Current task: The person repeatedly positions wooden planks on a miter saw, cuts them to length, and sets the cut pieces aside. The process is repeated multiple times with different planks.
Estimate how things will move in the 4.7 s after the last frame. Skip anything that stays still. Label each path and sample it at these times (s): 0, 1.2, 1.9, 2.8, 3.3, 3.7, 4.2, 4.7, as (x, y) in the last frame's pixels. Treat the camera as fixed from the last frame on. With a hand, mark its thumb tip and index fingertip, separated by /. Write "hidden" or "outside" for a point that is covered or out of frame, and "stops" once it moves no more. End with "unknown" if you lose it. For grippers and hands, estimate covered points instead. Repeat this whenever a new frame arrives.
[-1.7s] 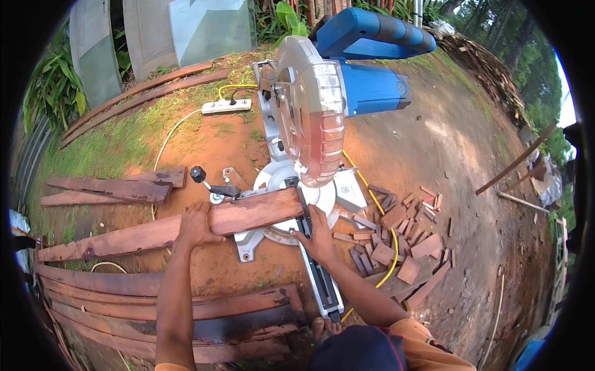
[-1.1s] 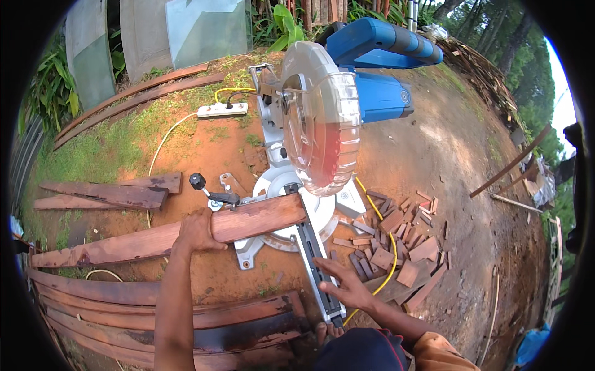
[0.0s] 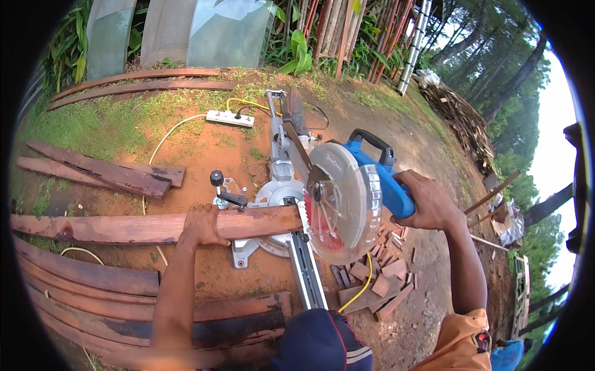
blue and silver miter saw head: (353, 195) (351, 266) (353, 250) (336, 189) (347, 140) stops
reddish plank with rough edge: (149, 229) (141, 229) (129, 225) (99, 214) (137, 226) (143, 228) (159, 228) (122, 264)
small wood offcut: hidden hidden hidden hidden hidden (301, 218) (352, 229) hidden
left hand: (226, 244)/(215, 213) (221, 246)/(210, 210) (221, 239)/(211, 214) (234, 234)/(225, 211) (223, 242)/(203, 203) (215, 246)/(197, 206) (205, 245)/(190, 208) (218, 286)/(198, 251)
right hand: (398, 219)/(396, 180) (377, 308)/(383, 288) (386, 288)/(388, 273) (379, 229)/(384, 198) (381, 276)/(398, 255) (326, 260)/(328, 254) (347, 240)/(357, 241) (285, 286)/(276, 251)

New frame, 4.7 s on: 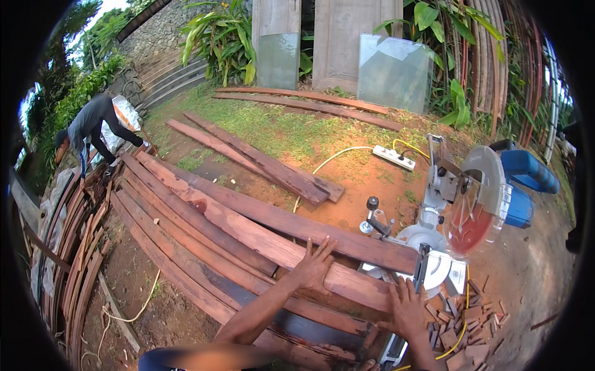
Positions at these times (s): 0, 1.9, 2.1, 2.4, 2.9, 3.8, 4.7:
reddish plank with rough edge: (256, 237) (305, 229) (300, 228) (293, 217) (277, 191) (268, 151) (276, 138)
left hand: (327, 293)/(327, 259) (332, 254)/(327, 251) (305, 239)/(304, 239) (252, 211)/(250, 212) (282, 232)/(284, 234) (268, 249)/(275, 249) (247, 260)/(245, 260)

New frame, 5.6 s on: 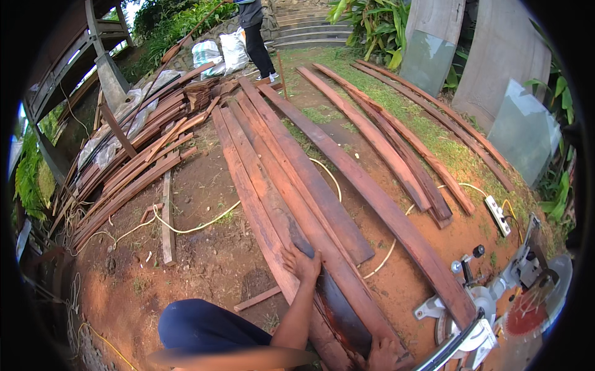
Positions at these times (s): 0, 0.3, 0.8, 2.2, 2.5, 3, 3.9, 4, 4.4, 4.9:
plank with black-stained end: (284, 218) (289, 225) (291, 233) (340, 233) (362, 239) (403, 251) (412, 245) (406, 239) (386, 215) (389, 221)
left hand: (319, 251)/(290, 245) (327, 256)/(294, 246) (321, 254)/(291, 244) (356, 268)/(371, 267) (371, 263)/(383, 263) (402, 249)/(382, 226) (420, 287)/(444, 260) (413, 280)/(437, 252) (387, 247)/(413, 222) (397, 262)/(426, 234)
right hand: (352, 356)/(375, 335) (355, 353)/(374, 335) (353, 346)/(374, 335) outside outside (451, 365)/(482, 343) (473, 355)/(479, 362) (466, 352)/(476, 360) (458, 334)/(466, 337) (453, 329)/(465, 329)

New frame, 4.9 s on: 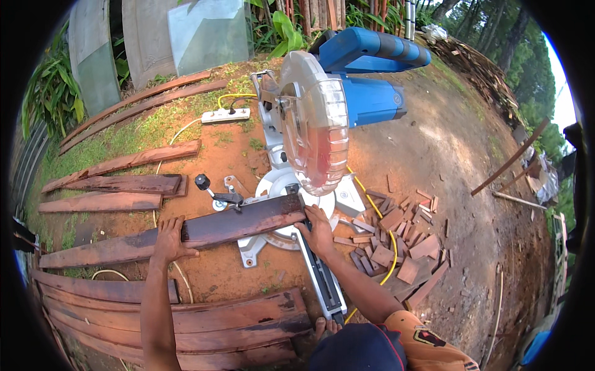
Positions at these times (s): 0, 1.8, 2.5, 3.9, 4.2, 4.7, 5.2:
blue and silver miter saw head: (330, 113) hidden (355, 248) (343, 256) (339, 255) (333, 228) (330, 187)
plank with black-stained end: (160, 241) (119, 248) (149, 242) (149, 243) (148, 242) (144, 238) (129, 232)
left hand: (194, 258)/(180, 216) (216, 246)/(202, 213) (214, 247)/(197, 218) (213, 245)/(199, 215) (213, 247)/(201, 217) (217, 245)/(205, 216) (220, 239)/(211, 214)

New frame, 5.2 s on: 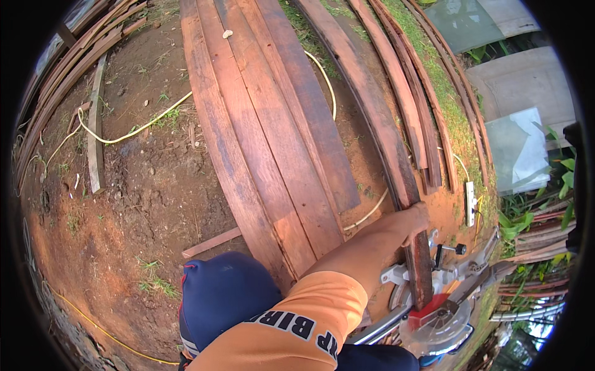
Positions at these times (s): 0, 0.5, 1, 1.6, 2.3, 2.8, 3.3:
blue and silver miter saw head: (444, 329) (485, 323) stops
plank with black-stained end: (379, 116) (388, 158) (383, 166) (385, 204) (351, 192) (376, 231) (437, 261)
left hand: (398, 242)/(415, 227) (392, 239)/(414, 218) (382, 226)/(408, 204) (354, 245)/(390, 225) (330, 185)/(338, 189) (381, 287)/(381, 283) (410, 255)/(408, 246)
right hand: (422, 355)/(441, 352) outside (400, 319)/(404, 319) (375, 331)/(409, 321) outside/(371, 361) unknown

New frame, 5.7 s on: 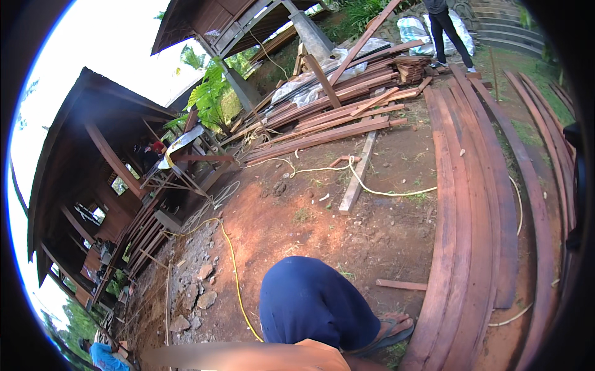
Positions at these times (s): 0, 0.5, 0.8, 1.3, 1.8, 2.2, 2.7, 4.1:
smooth reddish-brown plank: (479, 204) (479, 245) (478, 243) (501, 250) (511, 265) (540, 267) (542, 280) (535, 296)

